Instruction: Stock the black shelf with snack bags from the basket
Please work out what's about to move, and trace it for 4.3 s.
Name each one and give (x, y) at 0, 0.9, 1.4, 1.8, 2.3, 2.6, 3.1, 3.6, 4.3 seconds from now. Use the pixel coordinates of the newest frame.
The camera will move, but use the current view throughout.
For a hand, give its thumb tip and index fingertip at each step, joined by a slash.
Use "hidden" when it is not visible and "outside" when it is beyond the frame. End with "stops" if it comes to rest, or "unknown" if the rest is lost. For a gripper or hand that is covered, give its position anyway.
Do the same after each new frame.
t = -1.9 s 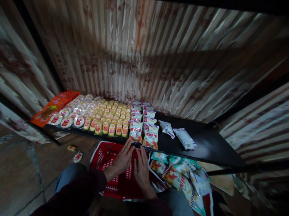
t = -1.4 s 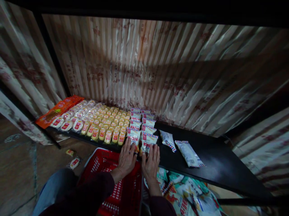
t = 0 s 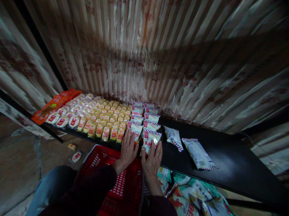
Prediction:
right hand: (144, 149)/(153, 140) (145, 148)/(154, 139) (147, 147)/(158, 141) (148, 147)/(157, 140) (150, 146)/(159, 138) (149, 146)/(159, 139) (150, 147)/(159, 140) (150, 148)/(159, 140) (148, 150)/(157, 141)

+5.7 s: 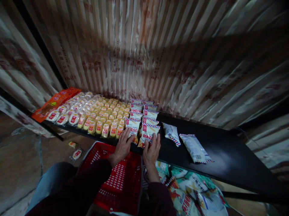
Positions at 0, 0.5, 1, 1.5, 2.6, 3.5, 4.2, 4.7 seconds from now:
left hand: (128, 142)/(136, 135) (129, 144)/(136, 135) (131, 145)/(136, 136) (130, 151)/(136, 140) (129, 144)/(134, 141) (130, 142)/(134, 134) stops

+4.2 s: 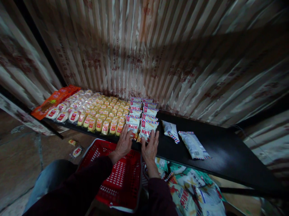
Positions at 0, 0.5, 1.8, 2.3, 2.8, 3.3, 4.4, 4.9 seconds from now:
left hand: (129, 138)/(133, 130) (130, 139)/(133, 131) (119, 168)/(124, 157) (115, 189)/(121, 182) (116, 193)/(123, 184) (116, 193)/(122, 189) (111, 185)/(113, 187) (112, 184)/(116, 183)
right hand: (144, 138)/(153, 130) (142, 139)/(155, 131) (125, 164)/(122, 155) (120, 183)/(117, 179) (122, 189)/(117, 182) (122, 190)/(118, 185) (116, 189)/(112, 182) (111, 182)/(111, 175)

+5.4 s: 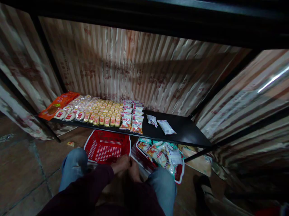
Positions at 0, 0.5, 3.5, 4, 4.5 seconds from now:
left hand: (127, 162)/(129, 163) (124, 153)/(125, 151) (145, 145)/(145, 141) (149, 151)/(148, 144) (161, 161)/(161, 153)
right hand: (128, 162)/(125, 158) (124, 153)/(120, 150) unknown

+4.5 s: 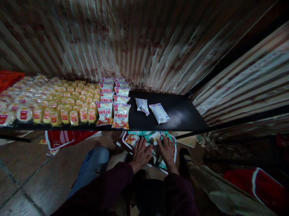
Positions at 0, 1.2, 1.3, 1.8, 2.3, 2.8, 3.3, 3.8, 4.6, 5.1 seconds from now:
red basket full of snack bags: (149, 150) (147, 148) (147, 148) (153, 150) (153, 151) (154, 151) (150, 152) (143, 152) stops
left hand: (151, 155)/(152, 145) (127, 134)/(129, 136) (127, 134)/(129, 136) (142, 141)/(141, 131) (140, 140)/(138, 132) (139, 139)/(137, 132) (131, 147)/(131, 137) (128, 151)/(126, 139) (127, 148)/(125, 137) (129, 146)/(128, 136)
right hand: (158, 145)/(156, 140) (155, 142)/(159, 137) (155, 142)/(159, 137) (156, 142)/(160, 138) (154, 143)/(159, 138) (154, 144)/(154, 139) (151, 146)/(150, 142) (146, 148)/(147, 141) (149, 147)/(146, 144) (147, 140)/(152, 133)

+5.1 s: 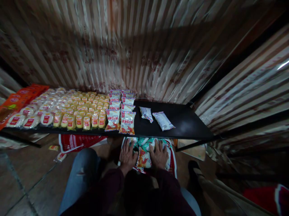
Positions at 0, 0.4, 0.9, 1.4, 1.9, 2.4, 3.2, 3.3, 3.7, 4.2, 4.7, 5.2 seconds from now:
left hand: (136, 153)/(134, 143) (138, 154)/(136, 146) (138, 154)/(137, 145) (136, 155)/(134, 146) (122, 166)/(122, 153) (118, 160)/(118, 149) (117, 156)/(117, 144) (117, 155)/(116, 144) (120, 155)/(119, 144) (119, 158)/(118, 146) (121, 172)/(123, 157) (111, 162)/(113, 152)
right hand: (152, 147)/(157, 141) (150, 147)/(155, 141) (151, 148)/(156, 141) (150, 149)/(154, 142) (139, 154)/(145, 147) (138, 153)/(143, 145) (137, 153)/(143, 146) (137, 153)/(143, 146) (138, 154)/(143, 146) (134, 159)/(136, 150) (128, 166)/(129, 160) (132, 157)/(132, 160)

